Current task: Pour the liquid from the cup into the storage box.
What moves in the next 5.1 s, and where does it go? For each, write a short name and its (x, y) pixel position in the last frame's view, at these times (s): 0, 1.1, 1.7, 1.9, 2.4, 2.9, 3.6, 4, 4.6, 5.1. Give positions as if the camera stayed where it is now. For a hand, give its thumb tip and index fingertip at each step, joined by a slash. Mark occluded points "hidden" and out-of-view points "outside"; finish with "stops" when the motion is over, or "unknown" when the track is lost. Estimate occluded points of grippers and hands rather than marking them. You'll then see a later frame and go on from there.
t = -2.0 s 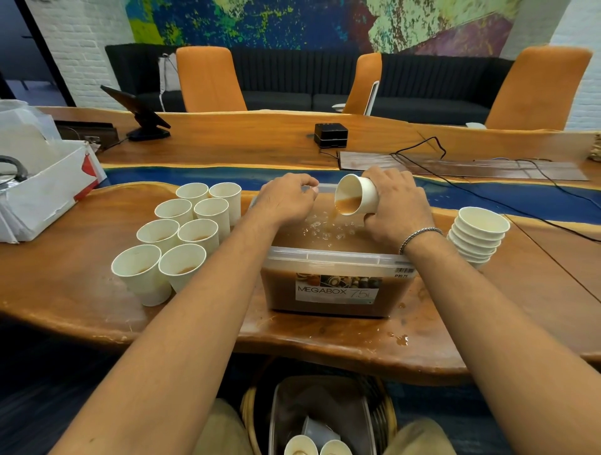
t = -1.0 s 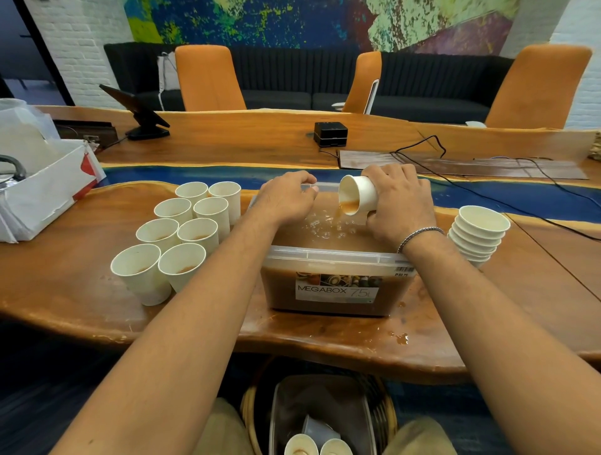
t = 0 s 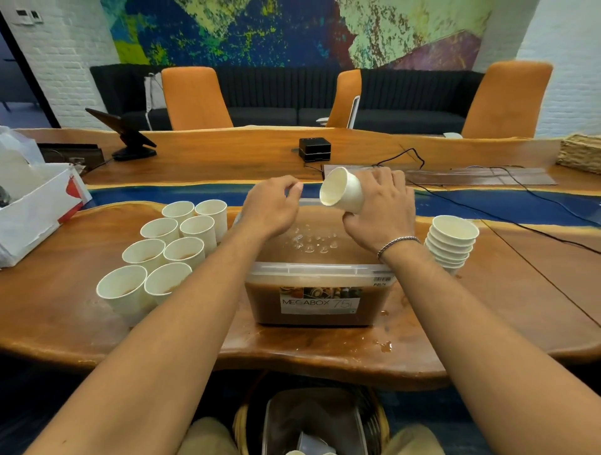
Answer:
white paper cup: (342, 190) (448, 225) (457, 226) stops
white paper cup: (213, 215) (213, 215) (213, 215) (213, 215) (221, 219) (249, 166) (335, 173) (339, 192) (336, 201) (335, 204)
left hand: (300, 181)/(304, 184) (453, 187)/(440, 188) (256, 160)/(262, 157) (215, 180)/(221, 180) (216, 198)/(221, 203) (237, 148)/(245, 153) (293, 148)/(293, 173) (294, 194)/(298, 201) stops
right hand: (345, 215)/(356, 179) (439, 218)/(468, 184) (260, 164)/(256, 161) (224, 180)/(218, 182) (229, 196)/(223, 198) (245, 187)/(256, 165) (315, 191)/(337, 159) (325, 215)/(341, 175) (330, 226)/(339, 186) (332, 230)/(338, 187)

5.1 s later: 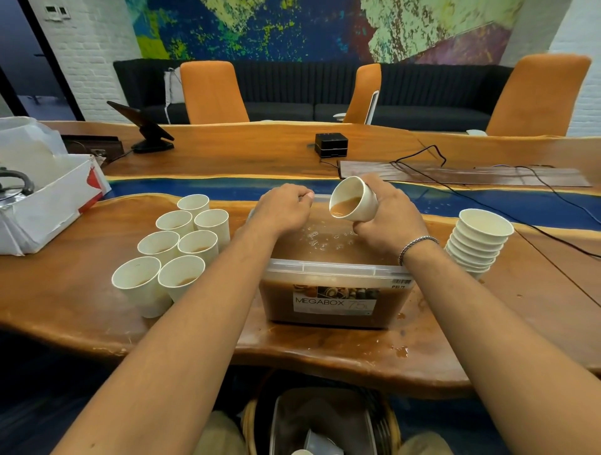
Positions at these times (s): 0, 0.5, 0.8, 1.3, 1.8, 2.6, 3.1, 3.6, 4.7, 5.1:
left hand: (311, 190)/(312, 191) (310, 191)/(312, 192) (310, 191)/(311, 192) (311, 191)/(312, 192) (311, 191)/(312, 191) (311, 192)/(313, 192) (312, 192)/(312, 191) (312, 192)/(313, 192) (312, 191)/(314, 194) (314, 165)/(319, 182)
right hand: (349, 226)/(357, 182) (352, 228)/(356, 183) (352, 229)/(356, 182) (353, 229)/(356, 184) (355, 229)/(357, 183) (356, 229)/(357, 183) (357, 227)/(357, 180) (357, 224)/(356, 180) (361, 216)/(351, 172) (342, 212)/(365, 174)

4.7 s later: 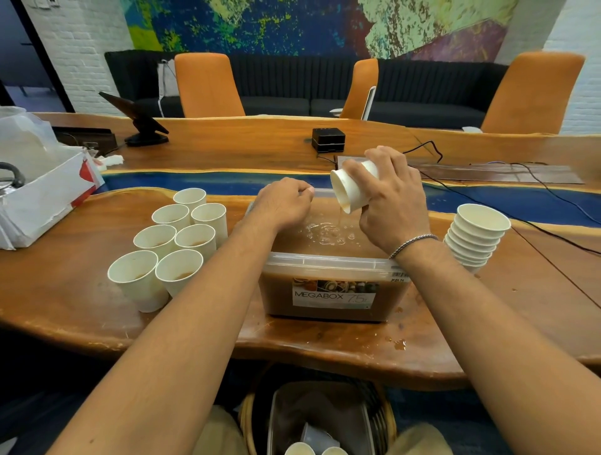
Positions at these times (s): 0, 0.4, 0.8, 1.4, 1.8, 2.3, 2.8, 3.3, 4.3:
white paper cup: (353, 186) (355, 184) (442, 151) (496, 193) (486, 205) (481, 218) stops
white paper cup: (190, 199) (190, 199) (190, 199) (190, 199) (190, 199) (190, 199) (190, 199) (193, 196) (360, 156)
left hand: (312, 185)/(313, 188) (314, 159)/(319, 176) (413, 113)/(427, 137) (496, 167)/(477, 173) (477, 182)/(470, 199) (369, 145)/(373, 158) (201, 174)/(202, 179) (175, 191)/(175, 189) (310, 126)/(314, 149)
right hand: (361, 211)/(351, 166) (342, 206)/(365, 169) (410, 155)/(447, 134) (467, 203)/(512, 163) (469, 210)/(493, 182) (366, 160)/(368, 147) (221, 176)/(225, 174) (211, 185)/(217, 186) (341, 177)/(360, 145)

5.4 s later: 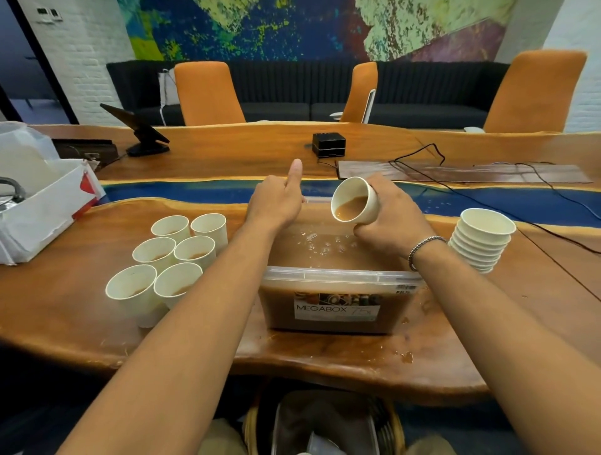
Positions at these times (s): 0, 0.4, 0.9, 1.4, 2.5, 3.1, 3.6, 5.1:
left hand: (297, 161)/(306, 204) (303, 169)/(309, 193) (305, 171)/(310, 197) stops
right hand: (350, 231)/(358, 188) (345, 236)/(353, 191) (349, 234)/(357, 187) (356, 230)/(363, 186) (360, 229)/(365, 185) (361, 228)/(365, 183) (361, 225)/(364, 180) (358, 219)/(364, 176)

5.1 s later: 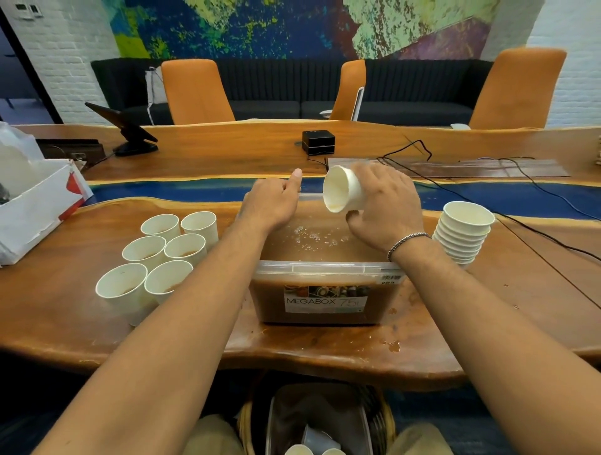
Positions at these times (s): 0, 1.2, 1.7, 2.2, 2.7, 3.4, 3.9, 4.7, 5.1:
white paper cup: (344, 190) (470, 212) stops
white paper cup: (201, 226) (201, 226) (201, 226) (206, 232) (208, 215) (303, 140) (348, 179) (341, 196) (339, 200)
left hand: (296, 167)/(299, 193) (473, 143)/(474, 169) (265, 135)/(273, 156) (195, 210)/(210, 207) (191, 196)/(207, 196) (288, 96)/(295, 103) (294, 177)/(299, 188) (290, 197)/(299, 189) (294, 192)/(301, 188)
right hand: (345, 214)/(350, 172) (453, 190)/(496, 152) (267, 163)/(273, 154) (209, 204)/(215, 199) (223, 193)/(224, 190) (282, 161)/(298, 138) (332, 206)/(348, 170) (338, 223)/(349, 188) (338, 228)/(348, 192)

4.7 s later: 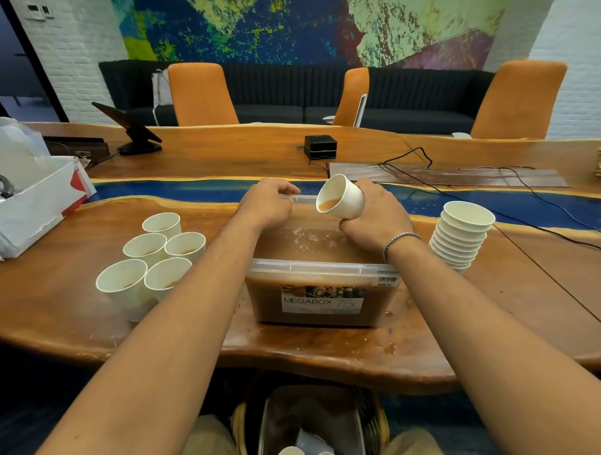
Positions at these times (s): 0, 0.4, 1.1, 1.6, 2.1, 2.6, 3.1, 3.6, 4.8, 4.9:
white paper cup: (340, 198) (338, 202) (340, 203) (340, 203) (340, 204) (339, 204) (339, 206) (336, 207) (467, 143) (482, 150)
left hand: (290, 198)/(299, 191) (294, 193)/(301, 190) (294, 192)/(300, 190) (292, 191)/(301, 190) (290, 190)/(301, 191) (289, 190)/(300, 190) (290, 190)/(300, 188) (289, 191)/(299, 190) (472, 116)/(445, 103) (490, 121)/(459, 109)
right hand: (337, 225)/(349, 191) (337, 229)/(347, 195) (340, 229)/(349, 193) (343, 229)/(351, 190) (345, 228)/(350, 188) (346, 227)/(350, 186) (345, 226)/(347, 183) (345, 224)/(340, 180) (448, 169)/(480, 124) (464, 174)/(502, 126)

